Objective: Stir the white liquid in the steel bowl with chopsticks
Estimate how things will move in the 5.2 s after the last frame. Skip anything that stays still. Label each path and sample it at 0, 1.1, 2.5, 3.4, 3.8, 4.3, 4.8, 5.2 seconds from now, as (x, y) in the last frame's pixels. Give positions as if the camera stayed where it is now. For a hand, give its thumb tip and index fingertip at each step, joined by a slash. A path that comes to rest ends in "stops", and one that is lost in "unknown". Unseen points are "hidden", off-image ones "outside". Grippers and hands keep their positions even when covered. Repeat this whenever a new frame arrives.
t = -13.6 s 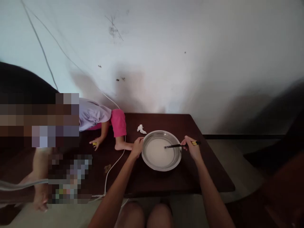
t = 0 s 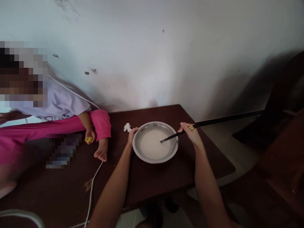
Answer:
pair of black chopsticks with gold bands: (180, 134) (173, 133) (172, 130) (173, 132) (176, 132) (172, 137) (173, 134) (177, 133)
right hand: (178, 124)/(177, 133) (174, 126)/(173, 132) (174, 120)/(173, 128) (177, 124)/(175, 132) (178, 124)/(177, 132) (176, 125)/(175, 134) (177, 125)/(175, 133) (178, 123)/(177, 133)

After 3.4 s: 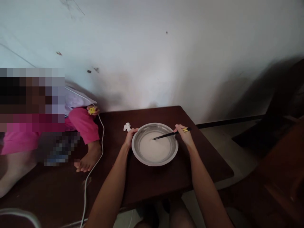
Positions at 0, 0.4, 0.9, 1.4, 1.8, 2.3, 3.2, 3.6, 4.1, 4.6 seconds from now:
left hand: (138, 130)/(138, 132) (139, 129)/(140, 132) (139, 129)/(140, 132) (138, 125)/(136, 133) (138, 125)/(136, 133) (139, 127)/(136, 133) (138, 131)/(136, 133) (138, 129)/(137, 132) (139, 128)/(145, 124) (141, 130)/(145, 125)

